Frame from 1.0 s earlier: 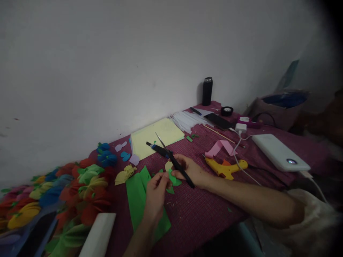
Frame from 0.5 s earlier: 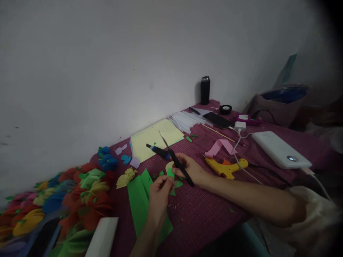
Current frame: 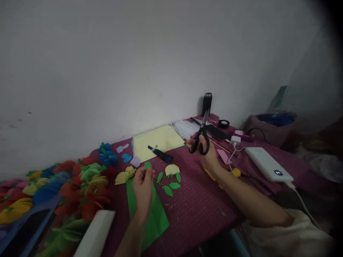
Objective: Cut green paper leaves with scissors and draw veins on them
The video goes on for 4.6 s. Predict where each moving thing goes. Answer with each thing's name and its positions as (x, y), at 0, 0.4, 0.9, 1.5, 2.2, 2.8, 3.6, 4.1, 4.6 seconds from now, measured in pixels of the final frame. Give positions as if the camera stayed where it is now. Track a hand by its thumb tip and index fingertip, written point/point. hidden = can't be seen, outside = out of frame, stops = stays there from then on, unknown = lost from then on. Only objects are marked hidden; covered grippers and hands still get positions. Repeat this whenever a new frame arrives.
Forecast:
black-handled scissors: (203, 132) (202, 150) (187, 164) (185, 155) (177, 148) stops
green paper leaf: (147, 166) (145, 167) (146, 167) (149, 168) (152, 168) (154, 169) stops
left hand: (151, 168)/(150, 171) (149, 168)/(148, 170) (149, 168)/(148, 170) (152, 169)/(152, 172) (155, 168)/(154, 174) (156, 169)/(155, 173) (156, 170)/(156, 174) stops
right hand: (199, 136)/(195, 137) (198, 150)/(198, 156) (189, 169)/(189, 162) (188, 160)/(187, 151) (187, 143)/(187, 140) (189, 145)/(189, 144) unknown

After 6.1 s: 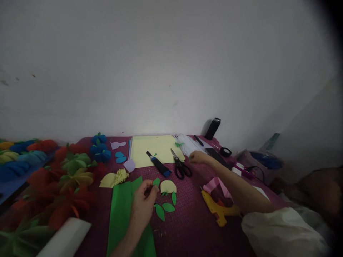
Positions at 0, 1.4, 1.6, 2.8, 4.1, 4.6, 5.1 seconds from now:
green paper leaf: (156, 183) (167, 187) (164, 188) (165, 189) (174, 208) stops
black double-ended marker: (199, 141) (199, 141) (199, 141) (199, 141) (199, 141) (198, 137) (193, 163)
left hand: (159, 184)/(156, 190) (166, 193)/(165, 197) (170, 198)/(166, 189) (172, 194)/(168, 198) unknown

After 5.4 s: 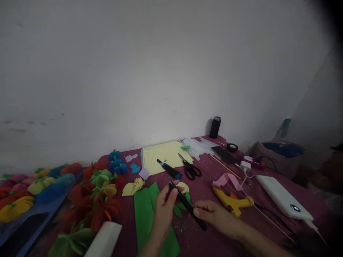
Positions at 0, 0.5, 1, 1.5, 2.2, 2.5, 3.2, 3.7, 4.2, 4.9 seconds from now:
black double-ended marker: (188, 206) (179, 200) (159, 184) (162, 186) (169, 189) (174, 192) (198, 210) (206, 193) (213, 192) (203, 214)
black marker cap: (173, 187) (164, 182) (146, 176) (151, 176) (153, 176) (158, 178) (191, 200) (197, 177) (207, 176) (184, 195)
black marker cap: (202, 223) (194, 219) (190, 218) (190, 212) (186, 206) (188, 205) (205, 212) (217, 217) (218, 223) (220, 235)
left hand: (175, 189)/(176, 183) (167, 182)/(168, 180) (154, 177)/(156, 178) (160, 179)/(162, 181) (167, 183)/(168, 183) (171, 186)/(173, 186) (207, 218)/(207, 214) (163, 187)/(166, 183) (179, 206)/(187, 200) (179, 188)/(183, 189)
right hand: (194, 210)/(196, 223) (191, 207)/(183, 222) (190, 214)/(187, 231) (190, 211)/(187, 225) (184, 209)/(189, 221) (185, 205)/(189, 219) unknown

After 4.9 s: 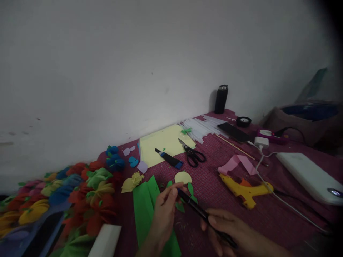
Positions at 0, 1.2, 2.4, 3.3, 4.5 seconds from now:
black double-ended marker: (205, 216) (212, 228) (210, 212) (198, 186) (226, 165)
black marker cap: (181, 193) (163, 192) (166, 191) hidden (170, 203)
black marker cap: (228, 240) hidden (222, 234) (193, 206) (242, 168)
left hand: (175, 187)/(181, 184) (157, 186)/(161, 182) (161, 187)/(163, 182) (192, 211)/(188, 228) (174, 203)/(178, 189)
right hand: (207, 214)/(202, 229) (205, 216)/(198, 231) (205, 198)/(197, 209) (200, 176)/(197, 176) (226, 161)/(221, 163)

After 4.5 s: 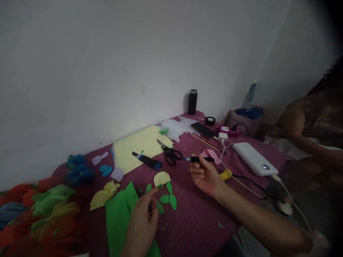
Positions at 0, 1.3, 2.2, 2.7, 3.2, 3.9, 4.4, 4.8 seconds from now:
black double-ended marker: (198, 159) (210, 157) (186, 242) (178, 221) (177, 225) (200, 184) (197, 183) (201, 182)
black marker cap: (150, 207) (147, 205) (135, 197) (138, 197) (143, 198) (141, 201) (149, 205) hidden
black marker cap: (210, 160) (225, 166) hidden hidden hidden (213, 176) (207, 175) (215, 177)
left hand: (154, 206)/(158, 190) (156, 197)/(158, 190) (138, 192)/(134, 185) (142, 191)/(138, 187) (143, 190)/(140, 188) (139, 192)/(139, 187) (147, 196)/(150, 193) (157, 215)/(168, 206)
right hand: (198, 156)/(195, 158) (204, 154)/(203, 146) outside (183, 242)/(173, 242) (182, 245)/(176, 247) (196, 185)/(187, 187) (195, 180)/(188, 184) (193, 183)/(187, 182)

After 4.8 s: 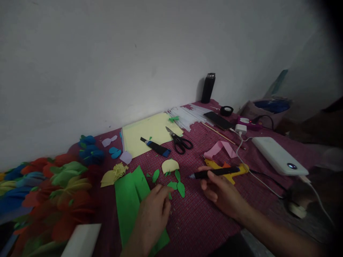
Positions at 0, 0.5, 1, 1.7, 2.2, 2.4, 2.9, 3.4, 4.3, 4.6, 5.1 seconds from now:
black double-ended marker: (215, 173) (196, 191) (196, 191) (213, 174) (208, 189) (206, 199) (209, 194) (203, 169) (199, 172) (202, 167) (198, 170)
black marker cap: (233, 170) (208, 208) (209, 206) (235, 182) (225, 199) (223, 212) (226, 208) (215, 162) (210, 164) (216, 157) (208, 161)
left hand: (165, 199)/(176, 192) (167, 204)/(178, 202) (166, 203)/(179, 195) (167, 207)/(183, 198) (168, 206)/(183, 198) (167, 206)/(184, 197) (168, 205)/(183, 196) (168, 209)/(185, 199) (170, 208)/(185, 199) stops
right hand: (206, 174)/(199, 172) (188, 192)/(180, 185) (190, 192)/(181, 188) (199, 175)/(191, 167) (191, 188)/(184, 185) (195, 196)/(183, 192) (193, 188)/(185, 185) (191, 177)/(185, 174) (188, 184)/(185, 178) (192, 177)/(188, 175) (190, 180)/(187, 177)

